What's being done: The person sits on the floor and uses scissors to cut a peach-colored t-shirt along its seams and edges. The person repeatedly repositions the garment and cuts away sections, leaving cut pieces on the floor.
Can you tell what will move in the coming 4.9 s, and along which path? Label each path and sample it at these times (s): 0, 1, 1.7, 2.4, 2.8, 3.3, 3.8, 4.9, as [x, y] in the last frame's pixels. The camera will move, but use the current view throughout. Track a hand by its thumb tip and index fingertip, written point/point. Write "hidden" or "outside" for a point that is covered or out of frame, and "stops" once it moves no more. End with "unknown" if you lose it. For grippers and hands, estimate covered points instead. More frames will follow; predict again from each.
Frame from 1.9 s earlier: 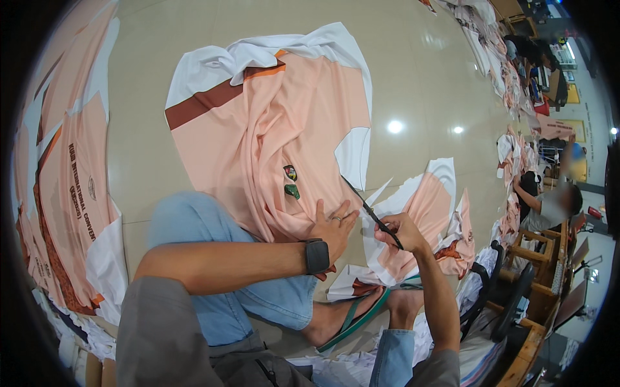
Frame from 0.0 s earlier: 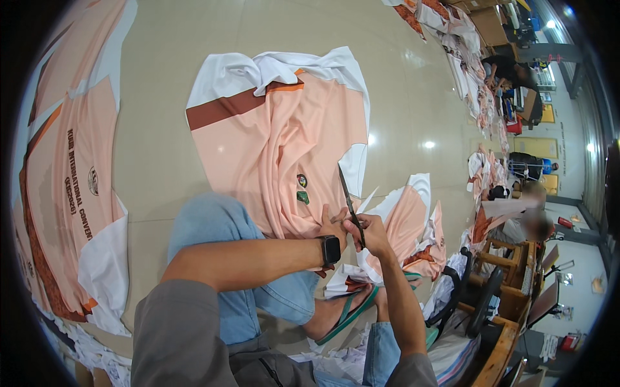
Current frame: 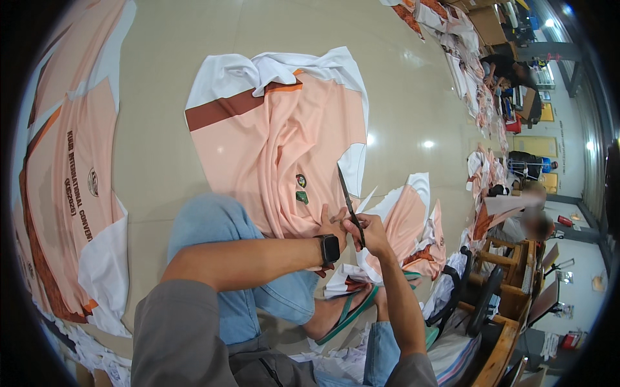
black scissors: [350, 207] [340, 221] [327, 219] [325, 214] [330, 209] [330, 203] [332, 198] [345, 230]
left hand: [340, 243]/[346, 226] [329, 205]/[329, 199] [323, 199]/[324, 197] [318, 195]/[323, 194] [318, 192]/[323, 192] [317, 189]/[322, 190] [316, 186]/[320, 188] [327, 211]/[322, 203]
right hand: [344, 222]/[345, 228] [340, 230]/[329, 240] [320, 222]/[308, 231] [318, 218]/[306, 228] [324, 211]/[310, 222] [327, 203]/[312, 214] [328, 195]/[313, 209] [343, 236]/[329, 244]

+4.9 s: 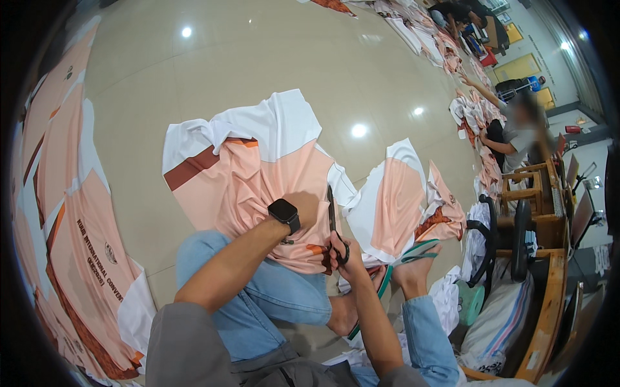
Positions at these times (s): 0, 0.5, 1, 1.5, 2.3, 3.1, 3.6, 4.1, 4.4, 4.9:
black scissors: [333, 224] [328, 224] [326, 221] [327, 222] [321, 215] [318, 213] [316, 209] [317, 200] [318, 197] [334, 208]
left hand: [311, 213]/[305, 208] [312, 203]/[302, 160] [315, 196]/[309, 171] [311, 194]/[313, 191] [311, 196]/[313, 193] [309, 191]/[305, 161] [310, 191]/[302, 160] stops
right hand: [332, 230]/[325, 242] [328, 234]/[323, 249] [323, 231]/[322, 241] [326, 233]/[326, 247] [316, 223]/[315, 239] [311, 217]/[310, 233] [310, 210]/[306, 226] [312, 201]/[305, 218] [316, 198]/[308, 215] [335, 217]/[329, 229]

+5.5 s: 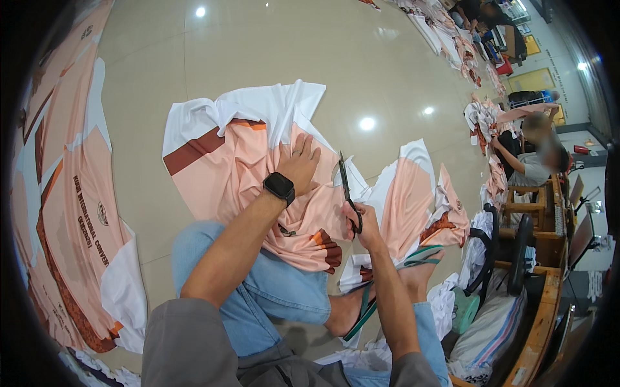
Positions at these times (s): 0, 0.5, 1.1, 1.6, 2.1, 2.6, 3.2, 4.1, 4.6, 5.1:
black scissors: [347, 193] [363, 212] [368, 240] [354, 232] [355, 228] [356, 225] [363, 225] [359, 227] [355, 217] [351, 213]
left hand: [314, 185]/[315, 148] [307, 189]/[322, 166] [329, 204]/[328, 204] [329, 206]/[328, 204] [329, 206]/[327, 206] [330, 206]/[327, 207] [328, 206]/[328, 207] [336, 196]/[333, 194] [333, 193]/[335, 191] [330, 193]/[336, 190]
right hand: [344, 202]/[344, 217] [366, 224]/[364, 234] [369, 249]/[368, 254] [350, 244]/[348, 252] [352, 241]/[352, 249] [352, 239]/[354, 247] [361, 238]/[357, 247] [360, 238]/[358, 247] [352, 230]/[355, 239] [350, 222]/[351, 234]

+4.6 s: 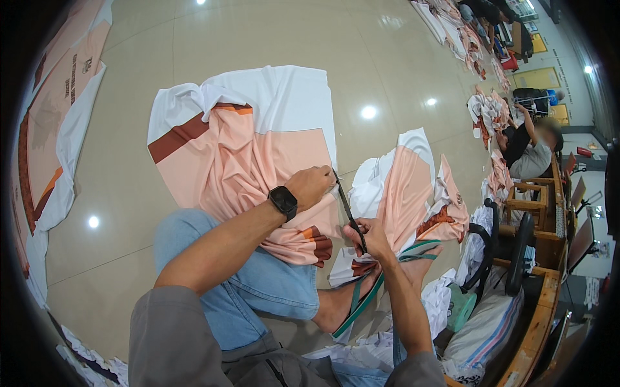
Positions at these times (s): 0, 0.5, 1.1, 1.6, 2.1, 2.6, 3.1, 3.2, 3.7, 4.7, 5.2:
black scissors: [349, 212] [345, 207] [341, 192] [341, 183] [340, 191] [337, 172] [334, 163] [335, 163] [329, 138] [361, 242] [421, 275]
large peach t-shirt panel with badges and brown stripes: [249, 157] [247, 157] [248, 156] [247, 156] [245, 156] [247, 154] [245, 155] [246, 154] [247, 155] [255, 151] [262, 150]
thin white fabric strip: hidden hidden hidden hidden hidden hidden hidden hidden hidden [338, 158] [326, 151]
left hand: [327, 186]/[329, 183] [324, 185]/[330, 182] [322, 186]/[329, 181] [323, 189]/[328, 178] [320, 186]/[327, 177] [328, 190]/[326, 181] [327, 190]/[323, 186] [328, 189]/[323, 185] [321, 186]/[324, 186] [319, 179]/[315, 175] [345, 173]/[357, 163]
right hand: [346, 226]/[349, 234] [343, 218]/[344, 229] [342, 204]/[341, 217] [342, 189]/[338, 205] [345, 200]/[339, 216] [336, 182]/[335, 197] [335, 171]/[334, 190] [331, 173]/[332, 188] [330, 146]/[333, 168] [368, 251]/[357, 265] [419, 287]/[409, 292]

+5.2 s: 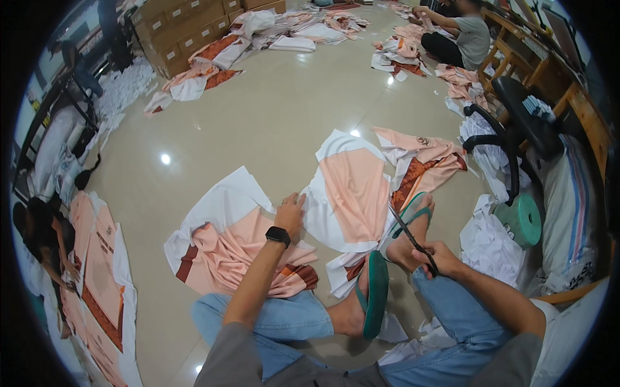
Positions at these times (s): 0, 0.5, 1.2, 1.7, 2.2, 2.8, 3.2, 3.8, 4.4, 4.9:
large peach t-shirt panel with badges and brown stripes: [235, 242] [239, 245] [260, 248] [260, 248] [252, 246] [282, 247] [287, 233] [244, 230] [245, 216] [232, 217]
small peach fabric panel with white border: [351, 190] [351, 190] [351, 190] [372, 193] [356, 185] stops
thin white fabric strip: [277, 211] [270, 213] [280, 216] [329, 210] [385, 201] stops
left hand: [301, 214]/[303, 201] [256, 208]/[253, 207] [277, 227]/[277, 217] [388, 205]/[387, 199] [274, 217]/[259, 198] [346, 278]/[349, 269] [273, 274]/[278, 262] [236, 220]/[233, 203] [241, 183]/[229, 168] [238, 212]/[225, 191]
right hand: [413, 251]/[417, 260] [409, 244]/[419, 259] [407, 247]/[414, 265] [409, 242]/[417, 263] [405, 242]/[413, 259] [413, 242]/[422, 257] [411, 247]/[417, 256] [406, 253]/[411, 249] stops

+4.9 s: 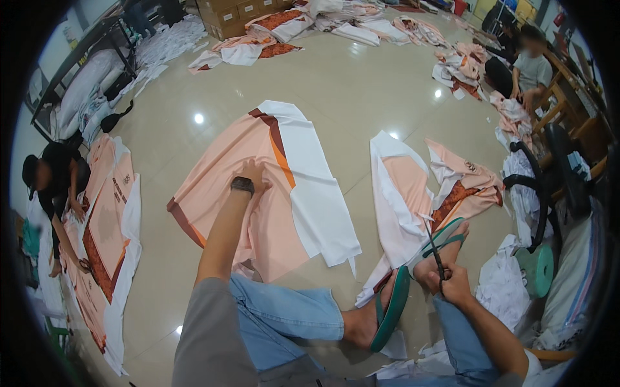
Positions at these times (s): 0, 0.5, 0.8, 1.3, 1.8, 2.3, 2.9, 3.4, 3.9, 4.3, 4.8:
black scissors: [436, 253] [365, 279] [379, 278] [349, 287] [350, 286] [346, 283] [336, 276] [330, 267] [323, 258] [319, 246] [307, 239]
large peach t-shirt panel with badges and brown stripes: [266, 193] [255, 201] [254, 203] [250, 208] [249, 208] [248, 209] [249, 209] [247, 209] [244, 209] stops
left hand: [272, 189]/[262, 164] [311, 263]/[304, 220] [319, 266]/[307, 222] [321, 273]/[306, 228] unknown
right hand: [431, 275]/[438, 271] [365, 297]/[378, 299] [373, 291]/[385, 300] [348, 295]/[362, 308] [347, 298]/[362, 307] [341, 292]/[354, 301] [332, 286]/[343, 297] [321, 277]/[335, 287] [315, 267]/[328, 277] [313, 254]/[323, 268] [300, 245]/[309, 261]

